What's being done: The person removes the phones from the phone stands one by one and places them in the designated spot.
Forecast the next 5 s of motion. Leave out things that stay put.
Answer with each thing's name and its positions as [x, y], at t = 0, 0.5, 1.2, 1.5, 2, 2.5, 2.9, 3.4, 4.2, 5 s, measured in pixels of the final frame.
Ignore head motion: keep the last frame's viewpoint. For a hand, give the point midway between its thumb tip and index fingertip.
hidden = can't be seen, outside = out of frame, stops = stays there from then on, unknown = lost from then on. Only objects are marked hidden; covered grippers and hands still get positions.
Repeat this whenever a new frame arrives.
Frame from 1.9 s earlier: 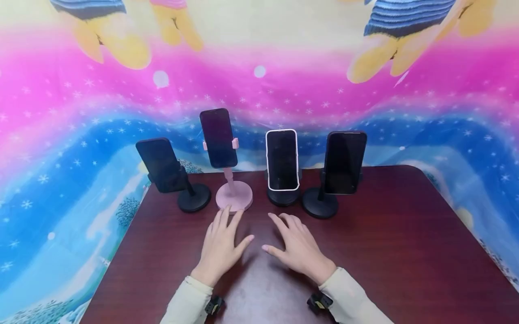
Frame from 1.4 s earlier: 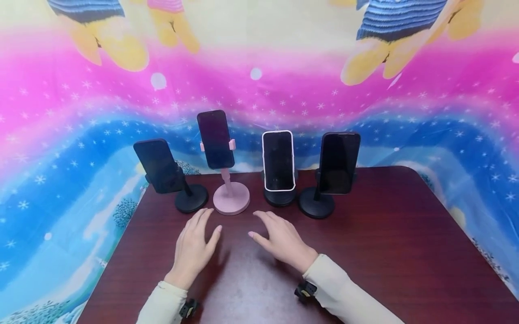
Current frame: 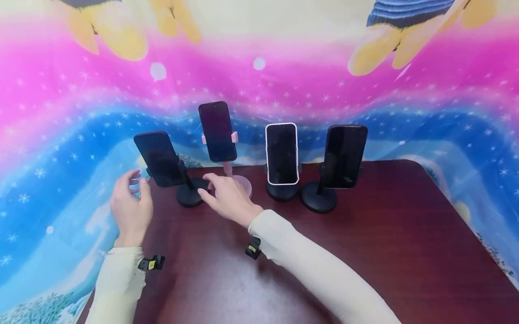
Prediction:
black smartphone: [159, 159] [159, 159] [159, 160] [161, 164] [168, 166] [177, 170] [183, 174] [201, 181] [241, 185] [272, 190]
black phone stand with round base: [191, 186] [191, 186] [186, 190] [186, 193] [187, 196] [197, 206] [204, 214] [217, 222] [250, 229] [270, 235]
left hand: [141, 174] [142, 167] [153, 166] [155, 172] [158, 172] [164, 177] [169, 182] [188, 189] [229, 191] [260, 198]
right hand: [203, 184] [191, 175] [183, 169] [183, 170] [188, 170] [197, 175] [204, 180] [222, 188] [262, 193] [293, 199]

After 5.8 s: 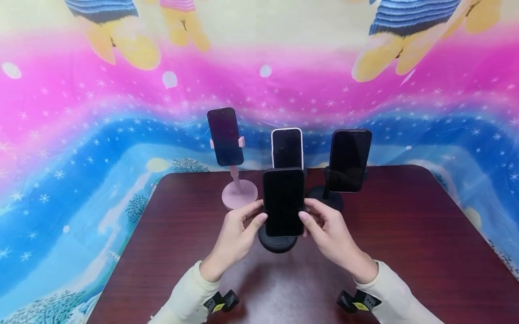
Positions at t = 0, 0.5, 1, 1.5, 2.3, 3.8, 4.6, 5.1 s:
right hand: [302, 209] [303, 214] [302, 196] [289, 184] [283, 187] [282, 182] stops

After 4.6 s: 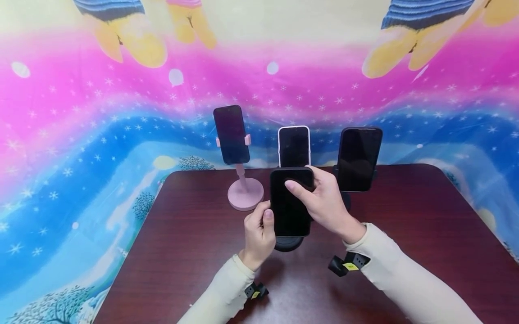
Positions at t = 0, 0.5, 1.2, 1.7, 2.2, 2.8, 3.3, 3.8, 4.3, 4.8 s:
black smartphone: [291, 202] [292, 201] [293, 197] [293, 195] [294, 191] [296, 189] [315, 163] [318, 164] [323, 168] [329, 170]
black phone stand with round base: [286, 241] [287, 241] [288, 239] [287, 237] [288, 235] [288, 233] [289, 230] stops
left hand: [277, 206] [278, 207] [279, 209] [278, 209] [279, 210] [280, 211] [280, 220] stops
right hand: [289, 180] [289, 178] [290, 172] [290, 168] [292, 164] [294, 161] [319, 137] [323, 140] [327, 141] [332, 140]

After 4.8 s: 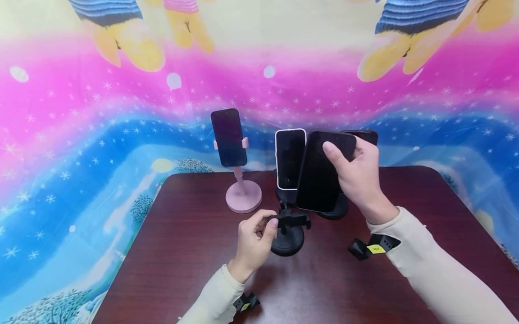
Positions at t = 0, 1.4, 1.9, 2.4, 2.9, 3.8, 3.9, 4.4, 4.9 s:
black smartphone: [324, 172] [335, 185] [339, 200] [345, 215] [349, 226] [364, 239] [366, 239] [370, 241] [375, 243]
black phone stand with round base: [285, 228] [279, 226] [267, 228] [249, 223] [233, 217] [213, 201] [212, 200] [206, 190] [196, 185]
left hand: [280, 219] [265, 213] [247, 212] [222, 204] [202, 197] [178, 181] [177, 180] [167, 171] [160, 163]
right hand: [327, 143] [338, 157] [340, 175] [344, 189] [347, 200] [361, 216] [363, 216] [369, 218] [374, 221]

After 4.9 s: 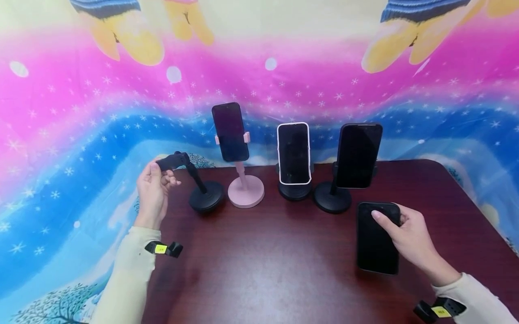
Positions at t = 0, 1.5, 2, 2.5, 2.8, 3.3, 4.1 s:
black smartphone: [379, 238] [411, 248] [429, 260] [442, 267] [449, 269] [458, 275] [461, 279]
left hand: [161, 159] [176, 162] stops
right hand: [378, 217] [417, 229] [433, 239] [440, 246] [446, 246] [452, 251] [456, 254]

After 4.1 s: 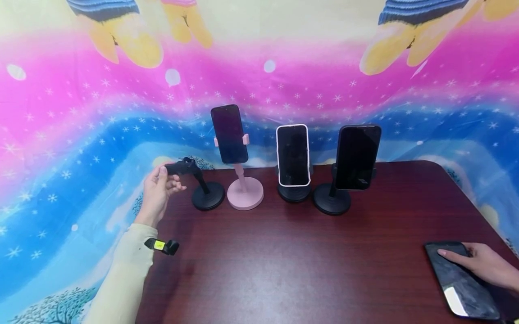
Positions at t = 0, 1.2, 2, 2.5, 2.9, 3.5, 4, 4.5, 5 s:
left hand: [171, 164] [170, 166] [163, 173] [177, 183] [188, 190] [197, 195] [205, 198] [213, 197] [214, 190]
right hand: [456, 255] [458, 257] [462, 255] [463, 256] [463, 251] [438, 241] [403, 239] [365, 237] [331, 228]

